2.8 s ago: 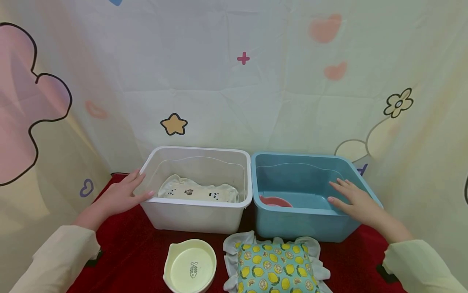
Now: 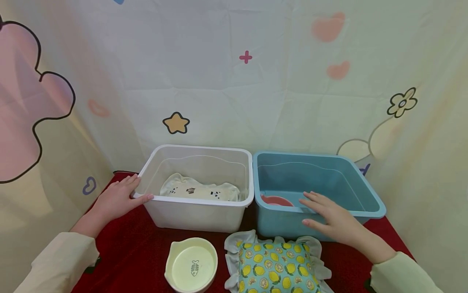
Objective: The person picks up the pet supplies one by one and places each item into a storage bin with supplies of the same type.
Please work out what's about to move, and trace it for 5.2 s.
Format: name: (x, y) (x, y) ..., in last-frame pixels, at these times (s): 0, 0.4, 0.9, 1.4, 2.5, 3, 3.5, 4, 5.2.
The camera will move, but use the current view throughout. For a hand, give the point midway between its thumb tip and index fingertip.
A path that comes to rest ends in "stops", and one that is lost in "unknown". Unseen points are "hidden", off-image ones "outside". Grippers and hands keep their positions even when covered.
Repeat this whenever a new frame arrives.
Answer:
right hand: (299, 208) (295, 210) (288, 216) (284, 223) (279, 234) (278, 239) (277, 243) (277, 244) (276, 248)

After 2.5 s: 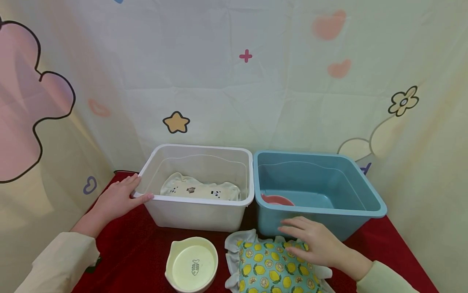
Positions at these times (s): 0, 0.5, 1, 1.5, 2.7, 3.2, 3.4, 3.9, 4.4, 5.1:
right hand: (280, 234) (278, 239) (277, 243) (277, 243) (276, 247) (275, 248) (275, 248) (276, 249) (276, 250) (275, 255)

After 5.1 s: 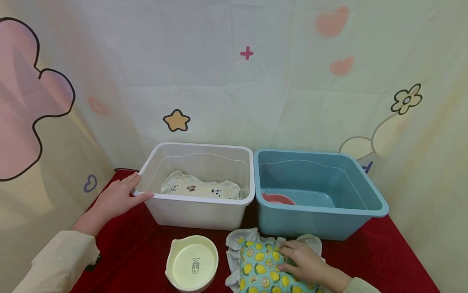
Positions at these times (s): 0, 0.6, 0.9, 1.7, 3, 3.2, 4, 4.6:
right hand: (276, 254) (280, 257) (281, 256) (283, 252) (283, 247) (283, 247) (282, 244) (279, 243)

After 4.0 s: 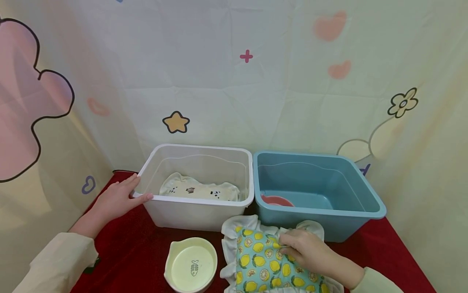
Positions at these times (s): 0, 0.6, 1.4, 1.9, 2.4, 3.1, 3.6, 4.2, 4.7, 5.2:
lemon-print pillow with white ruffles: (277, 260) (275, 260) (274, 256) (271, 254) (269, 254) (266, 252) (262, 248) (259, 241) (254, 234) (251, 228)
right hand: (281, 246) (278, 245) (278, 241) (276, 240) (273, 240) (270, 237) (267, 234) (264, 227) (260, 220) (257, 214)

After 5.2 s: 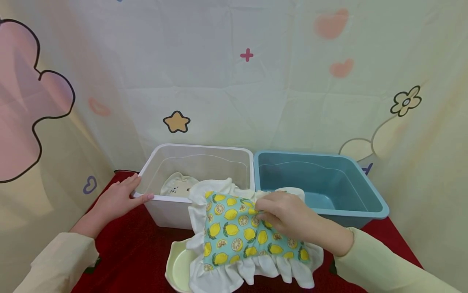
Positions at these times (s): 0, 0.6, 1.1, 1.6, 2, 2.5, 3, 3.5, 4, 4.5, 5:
lemon-print pillow with white ruffles: (252, 228) (247, 223) (242, 212) (238, 204) (234, 200) (230, 194) (227, 189) (224, 185) (220, 181) (218, 179) (215, 174)
right hand: (258, 215) (254, 210) (252, 200) (248, 193) (245, 188) (242, 183) (238, 180) (235, 176) (232, 173) (230, 170) (228, 166)

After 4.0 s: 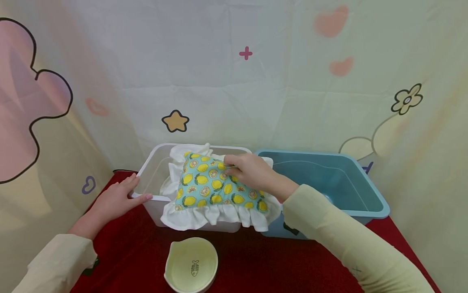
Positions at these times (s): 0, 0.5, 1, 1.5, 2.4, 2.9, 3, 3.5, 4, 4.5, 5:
lemon-print pillow with white ruffles: (219, 181) (217, 178) (214, 173) (211, 168) (207, 161) (205, 156) (204, 156) (204, 156) (200, 160) (198, 163) (199, 168)
right hand: (230, 172) (228, 169) (226, 165) (225, 161) (219, 156) (218, 153) (218, 152) (218, 152) (213, 154) (211, 156) (212, 160)

